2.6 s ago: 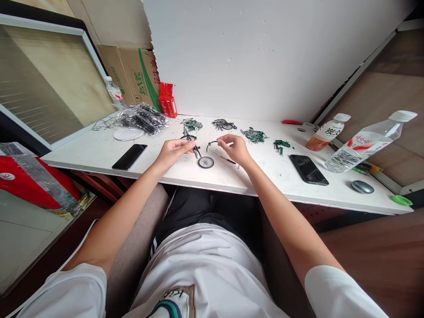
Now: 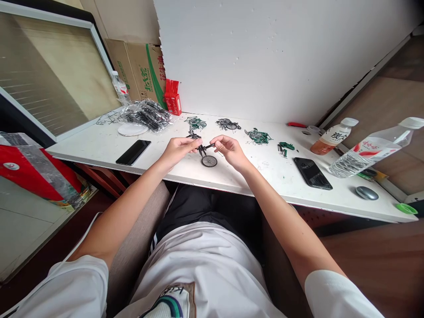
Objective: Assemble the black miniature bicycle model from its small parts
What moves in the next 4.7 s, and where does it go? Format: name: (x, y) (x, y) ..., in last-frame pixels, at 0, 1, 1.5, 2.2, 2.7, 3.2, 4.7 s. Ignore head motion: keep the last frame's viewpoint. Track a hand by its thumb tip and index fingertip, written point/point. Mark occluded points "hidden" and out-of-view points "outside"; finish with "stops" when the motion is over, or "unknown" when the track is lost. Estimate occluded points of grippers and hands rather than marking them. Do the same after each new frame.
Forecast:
right hand: (214, 141)/(211, 144) (210, 146)/(210, 149) (208, 146)/(210, 150) (207, 148)/(205, 152) (211, 149)/(203, 152) (208, 148)/(205, 151) (205, 148)/(206, 157)

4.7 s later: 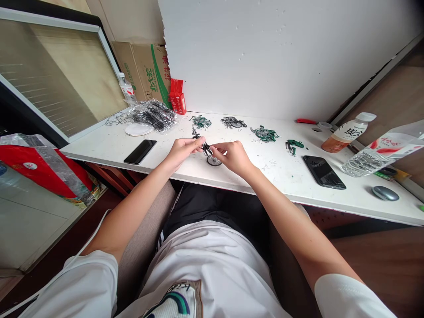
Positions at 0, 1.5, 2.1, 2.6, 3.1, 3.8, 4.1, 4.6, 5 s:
black miniature bicycle frame: (200, 141) (206, 141) (210, 141) (208, 142) (203, 140) stops
small thin screwdriver: hidden hidden hidden hidden hidden hidden (242, 127) (218, 142) (218, 143)
left hand: (205, 138)/(204, 146) (206, 139)/(208, 143) (210, 146)/(209, 143) (212, 147)/(208, 143) (204, 142)/(202, 141) (204, 140)/(203, 137) stops
right hand: (210, 147)/(212, 156) (212, 146)/(207, 143) (212, 149)/(206, 144) (221, 146)/(211, 143) (231, 154)/(233, 154) unknown

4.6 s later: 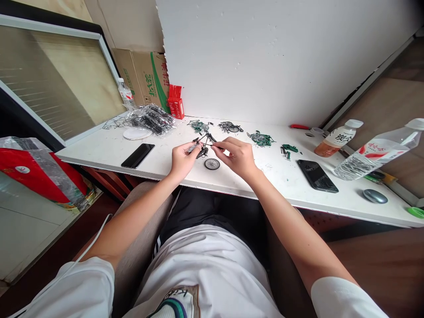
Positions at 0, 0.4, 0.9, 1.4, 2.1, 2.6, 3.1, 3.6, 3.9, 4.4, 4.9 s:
right hand: (214, 147)/(212, 147) (213, 149)/(210, 149) (212, 148)/(210, 148) (212, 149)/(210, 149) (212, 149)/(210, 150) (213, 147)/(219, 154) (212, 150)/(214, 149) (212, 148)/(213, 148) (211, 149)/(214, 150) (212, 149)/(216, 154) (212, 146)/(215, 155)

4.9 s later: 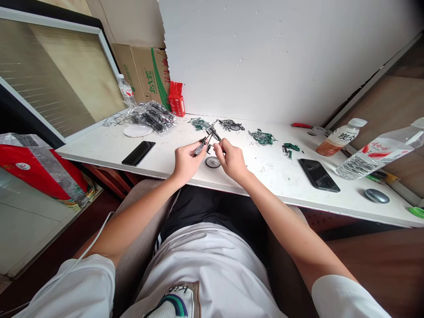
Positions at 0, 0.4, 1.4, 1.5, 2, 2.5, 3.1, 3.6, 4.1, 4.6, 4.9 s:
black miniature bicycle frame: (207, 140) (207, 141) (203, 142) (204, 142) (206, 143) (205, 142) (200, 133) (209, 135) stops
small thin screwdriver: (213, 145) (211, 146) (211, 145) (210, 145) (211, 147) (210, 150) (222, 141) (233, 137) (232, 143) stops
left hand: (208, 146)/(209, 142) (209, 147)/(209, 141) (206, 147)/(206, 139) (207, 147)/(206, 139) (209, 149)/(210, 140) (206, 149)/(207, 139) (201, 137)/(199, 133) (208, 145)/(204, 137) (208, 146)/(208, 139) stops
right hand: (214, 144)/(217, 153) (211, 148)/(214, 157) (212, 139)/(210, 154) (211, 142)/(211, 157) (212, 150)/(214, 157) (210, 144)/(211, 161) (217, 141)/(215, 143) (221, 136)/(220, 141) (221, 142)/(221, 143) (221, 143)/(225, 144) (221, 140)/(221, 141)

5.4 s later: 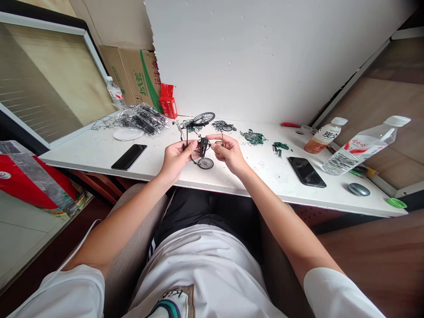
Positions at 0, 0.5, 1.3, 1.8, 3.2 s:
left hand: (199, 143)/(198, 142) (200, 145)/(196, 142) (196, 140)/(194, 142) (203, 151)/(198, 143) (198, 153)/(195, 147)
right hand: (211, 145)/(207, 139) (206, 146)/(207, 143) (201, 149)/(203, 150) (207, 152)/(206, 153) (202, 162)/(199, 159)

